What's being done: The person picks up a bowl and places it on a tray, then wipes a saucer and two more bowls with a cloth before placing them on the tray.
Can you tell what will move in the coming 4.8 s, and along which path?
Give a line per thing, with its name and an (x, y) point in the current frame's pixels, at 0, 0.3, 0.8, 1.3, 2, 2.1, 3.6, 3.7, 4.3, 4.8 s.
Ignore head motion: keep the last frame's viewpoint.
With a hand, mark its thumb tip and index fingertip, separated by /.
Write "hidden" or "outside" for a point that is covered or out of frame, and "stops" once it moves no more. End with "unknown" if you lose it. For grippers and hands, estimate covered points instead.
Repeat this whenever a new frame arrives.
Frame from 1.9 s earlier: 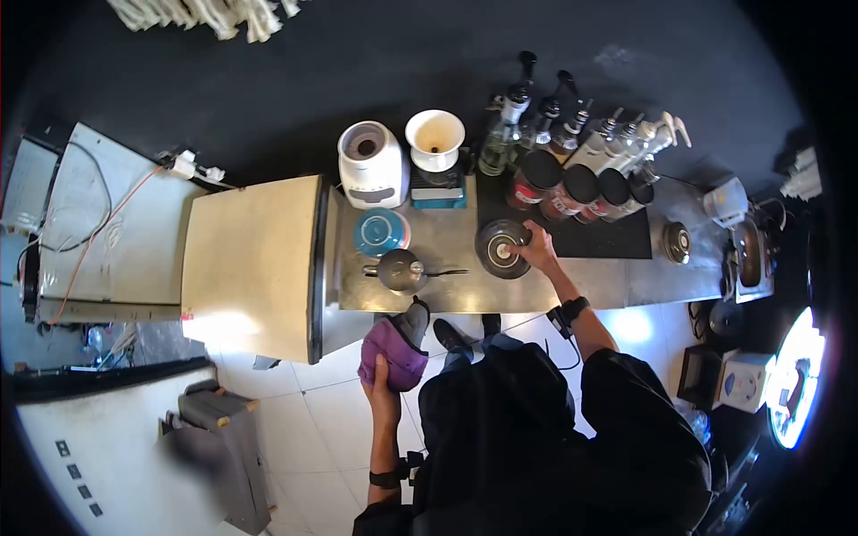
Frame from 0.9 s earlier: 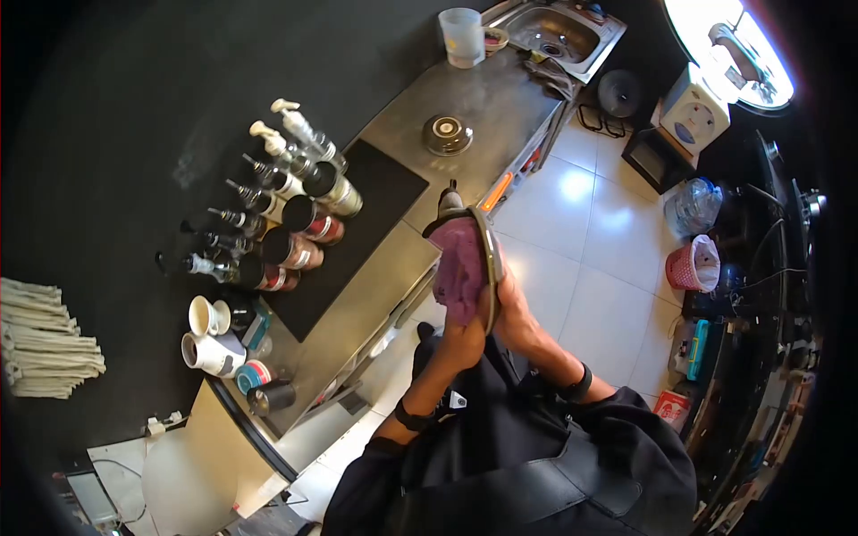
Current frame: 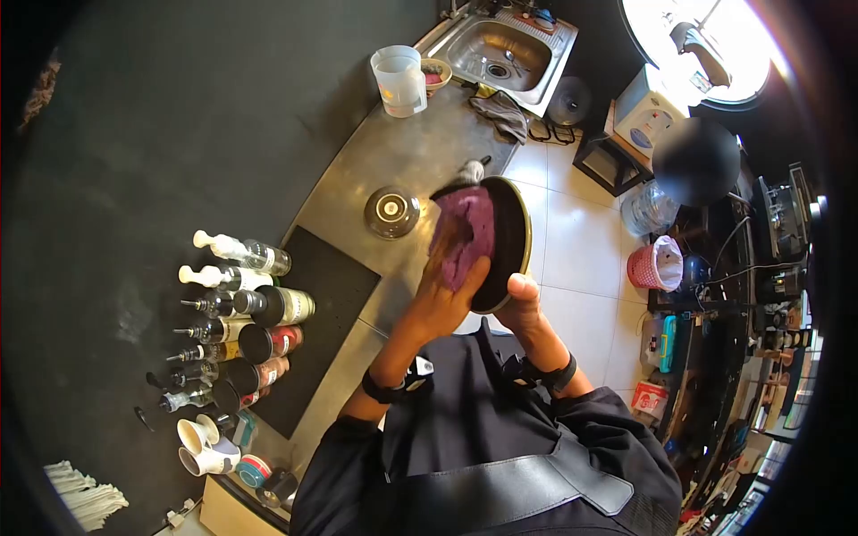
purple cloth: (466, 230) (441, 211) (452, 234) (378, 226) (363, 272) stops
dark brown bowl: (499, 244) (477, 223) (404, 150) (402, 184) (389, 231) (386, 234) (391, 213) (391, 215) (396, 219) (413, 229)
left hand: (484, 263)/(483, 229) (467, 242)/(457, 205) (381, 190)/(404, 169) (377, 206)/(379, 206) (386, 226)/(383, 230) (385, 234)/(385, 232) (385, 219)/(379, 229) (385, 223)/(379, 234) (385, 221)/(376, 234) (386, 244)/(394, 238)
right hand: (507, 276)/(473, 225) (474, 227)/(430, 206) (407, 195)/(390, 107) (398, 162)/(384, 188) (397, 252)/(372, 208) (396, 256)/(367, 211) (400, 209)/(399, 185) (400, 211)/(398, 186) (403, 214)/(404, 192) (420, 216)/(407, 208)

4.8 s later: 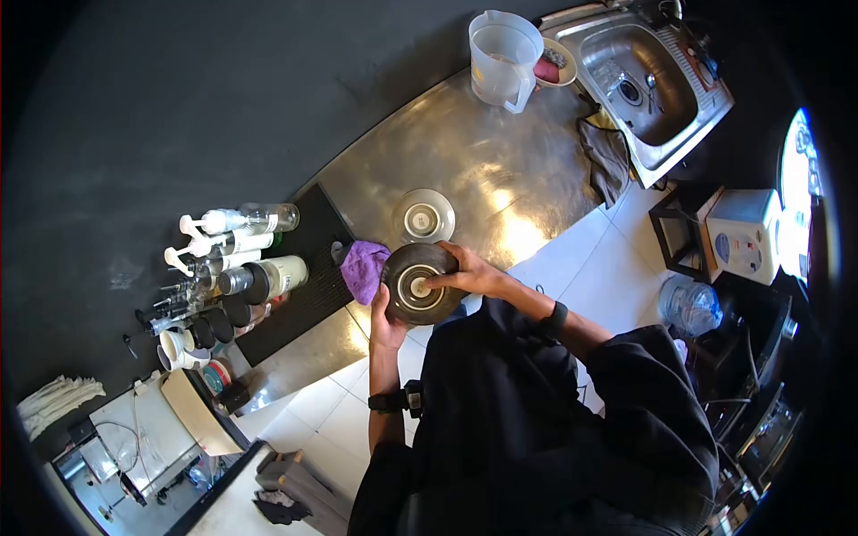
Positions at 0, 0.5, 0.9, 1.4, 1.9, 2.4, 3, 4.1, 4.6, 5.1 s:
dark brown bowl: (421, 284) (443, 409) outside outside outside outside outside outside outside outside
left hand: (385, 287)/(400, 273) (414, 335)/(445, 332) (517, 462)/(528, 465) outside outside outside outside outside stops
right hand: (430, 287)/(427, 254) (466, 366)/(486, 331) (525, 489)/(546, 475) outside outside outside outside outside outside outside

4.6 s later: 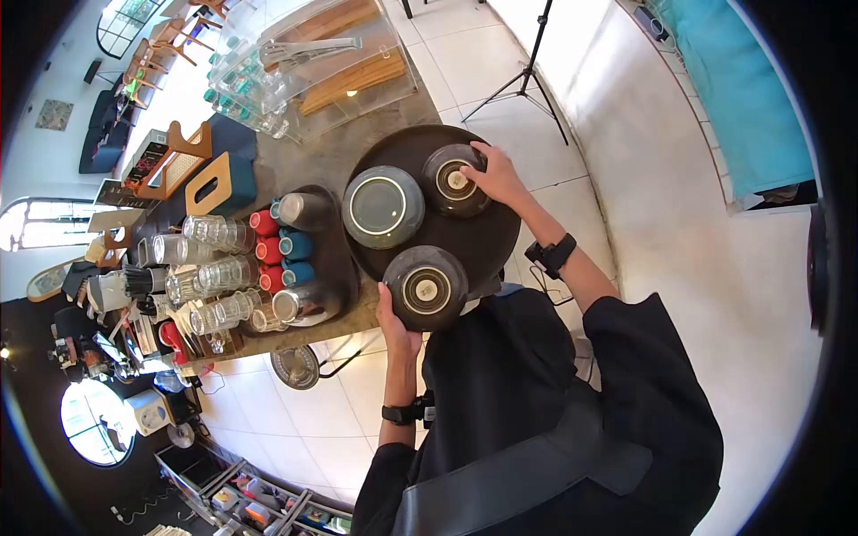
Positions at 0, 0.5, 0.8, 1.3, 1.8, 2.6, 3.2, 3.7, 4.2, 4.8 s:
dark brown bowl: (457, 180) (448, 180) (460, 192) (435, 262) (422, 280) (422, 280) (422, 280) (422, 280) hidden hidden
dark brown bowl: (425, 288) (423, 294) (413, 300) (399, 321) (403, 318) (410, 306) (401, 313) (431, 284) (441, 271) (445, 250)
dark brown bowl: hidden hidden hidden hidden hidden hidden hidden hidden (419, 288) (396, 303)
left hand: (380, 285)/(406, 271) (380, 286)/(402, 276) (370, 293)/(394, 282) (355, 316)/(380, 302) (359, 314)/(381, 300) (372, 291)/(395, 284) (362, 299)/(385, 290) (401, 268)/(416, 264) (388, 267)/(415, 258) (355, 309)/(373, 292)
right hand: (463, 170)/(474, 144) (458, 163)/(464, 136) (474, 173)/(481, 148) (465, 250)/(475, 217) (427, 257)/(440, 199) (386, 244)/(365, 202) (389, 235)/(407, 187) (436, 330)/(428, 251) (447, 316)/(438, 237) (448, 286)/(439, 223)

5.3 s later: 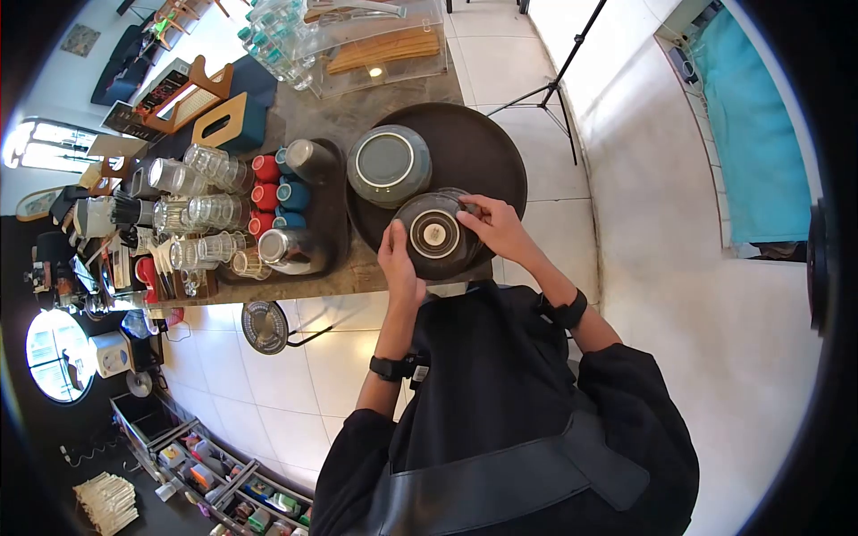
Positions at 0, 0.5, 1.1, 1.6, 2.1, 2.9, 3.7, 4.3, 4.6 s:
left hand: (393, 224)/(409, 217) (425, 221)/(402, 217) (431, 223)/(404, 211) (440, 234)/(404, 214) (437, 279)/(396, 248) (301, 504)/(297, 498) outside outside/(214, 534) (203, 528)/(203, 524)
right hand: (464, 212)/(466, 197) (465, 202)/(468, 186) (454, 215)/(470, 187) (454, 226)/(471, 187) (460, 240)/(471, 194) (262, 515)/(269, 510) (211, 516)/(214, 515) (200, 517)/(202, 516) (189, 503)/(190, 502)

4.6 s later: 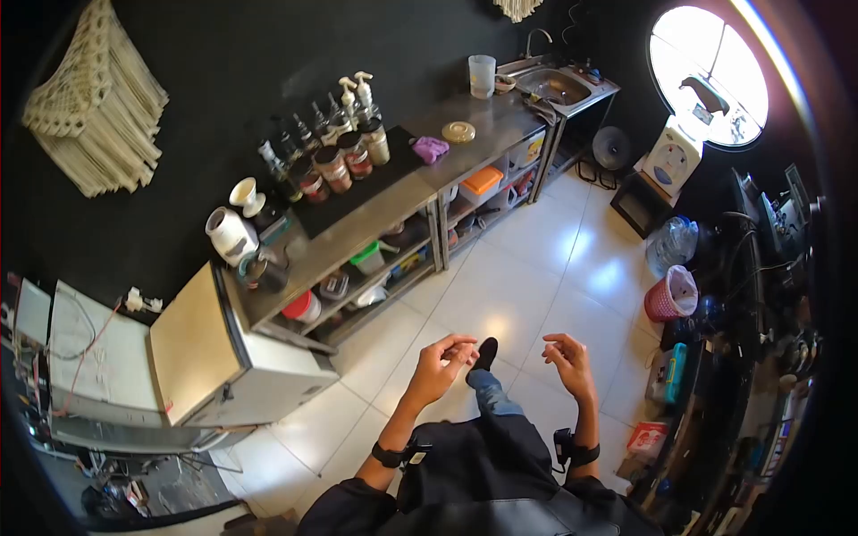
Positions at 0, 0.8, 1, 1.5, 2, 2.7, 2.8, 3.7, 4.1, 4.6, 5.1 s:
stack of beige bowls: (459, 131) (459, 131) (459, 131) (457, 132) (466, 117) (524, 93) (543, 97) (601, 417) outside outside hidden
left hand: (471, 347)/(476, 342) (466, 147)/(459, 144) (466, 135)/(452, 132) (454, 129)/(439, 131) (445, 121)/(449, 129) (512, 85)/(516, 89) (533, 88)/(537, 91) (626, 404)/(614, 414) outside outside unknown
right hand: (551, 346)/(547, 339) (494, 148)/(491, 146) (493, 143)/(493, 140) (463, 137)/(475, 132) (468, 106)/(469, 110) (530, 96)/(543, 102) (550, 102)/(562, 109) (603, 431)/(593, 451) outside outside unknown

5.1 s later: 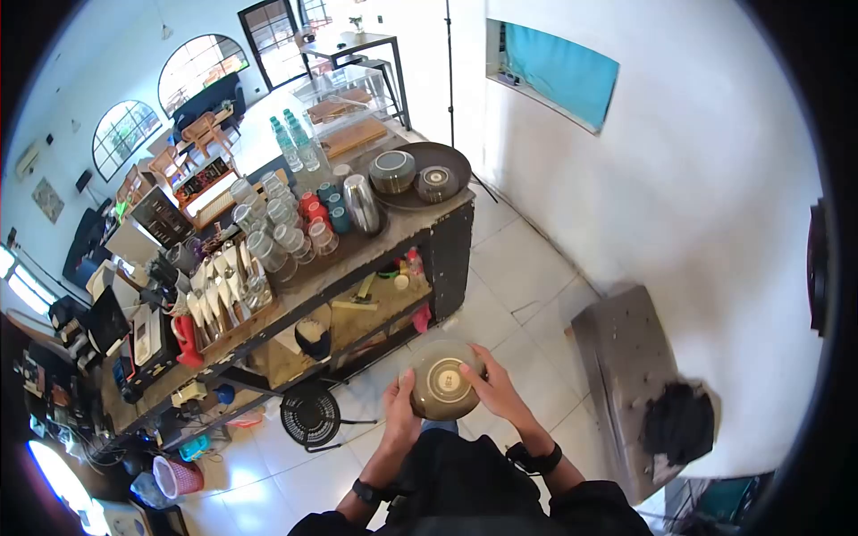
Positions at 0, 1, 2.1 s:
stack of beige bowls: (445, 381) (443, 142) (436, 170)
left hand: (408, 371)/(422, 366) (437, 149)/(426, 152) (434, 178)/(420, 183)
right hand: (465, 368)/(469, 349) (452, 130)/(450, 132) (439, 162)/(435, 160)

